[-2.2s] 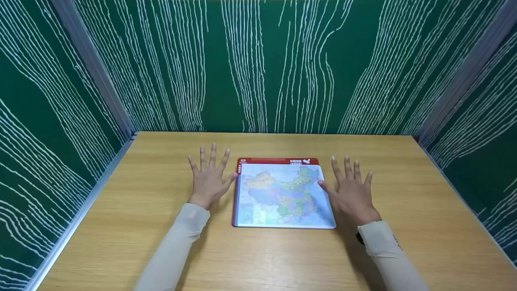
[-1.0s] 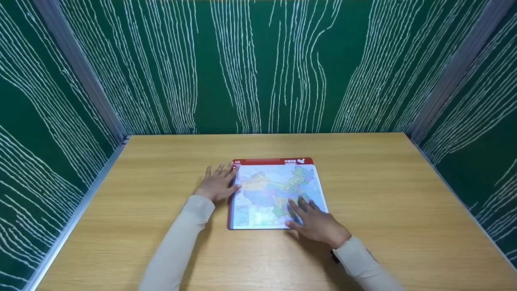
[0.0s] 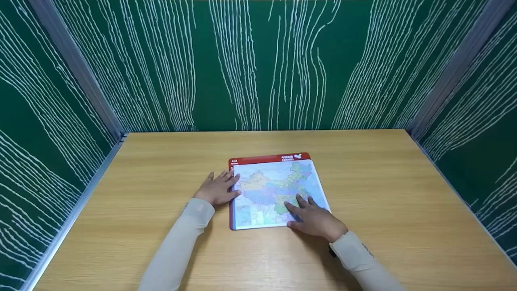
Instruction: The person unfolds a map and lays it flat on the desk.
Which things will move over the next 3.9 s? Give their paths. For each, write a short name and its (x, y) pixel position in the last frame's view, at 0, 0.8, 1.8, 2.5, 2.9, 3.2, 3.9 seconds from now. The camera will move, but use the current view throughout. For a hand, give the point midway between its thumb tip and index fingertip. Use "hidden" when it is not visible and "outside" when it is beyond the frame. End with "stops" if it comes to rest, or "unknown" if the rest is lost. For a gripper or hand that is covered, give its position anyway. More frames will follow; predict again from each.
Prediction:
left hand: (251, 183) (249, 187) (249, 193) (249, 197) stops
right hand: (297, 212) (299, 210) (302, 207) (304, 204) (305, 202) stops

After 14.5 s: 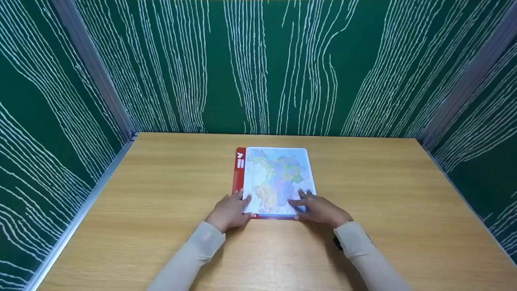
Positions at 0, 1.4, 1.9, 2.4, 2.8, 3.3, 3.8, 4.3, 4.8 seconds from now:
right hand: (301, 208) (301, 207) (307, 188) (321, 176) (328, 177) (328, 178) (326, 178) stops

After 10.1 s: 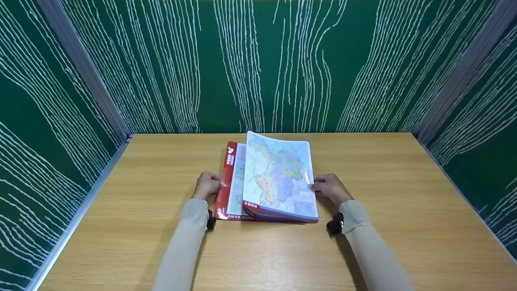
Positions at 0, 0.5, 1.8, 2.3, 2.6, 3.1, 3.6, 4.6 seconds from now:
left hand: (233, 183) (233, 183) (228, 184) (227, 184) (226, 185) (224, 184) (222, 184) (216, 186)
right hand: (319, 181) (323, 181) (328, 182) (329, 182) (329, 182) (331, 182) (334, 182) (338, 181)

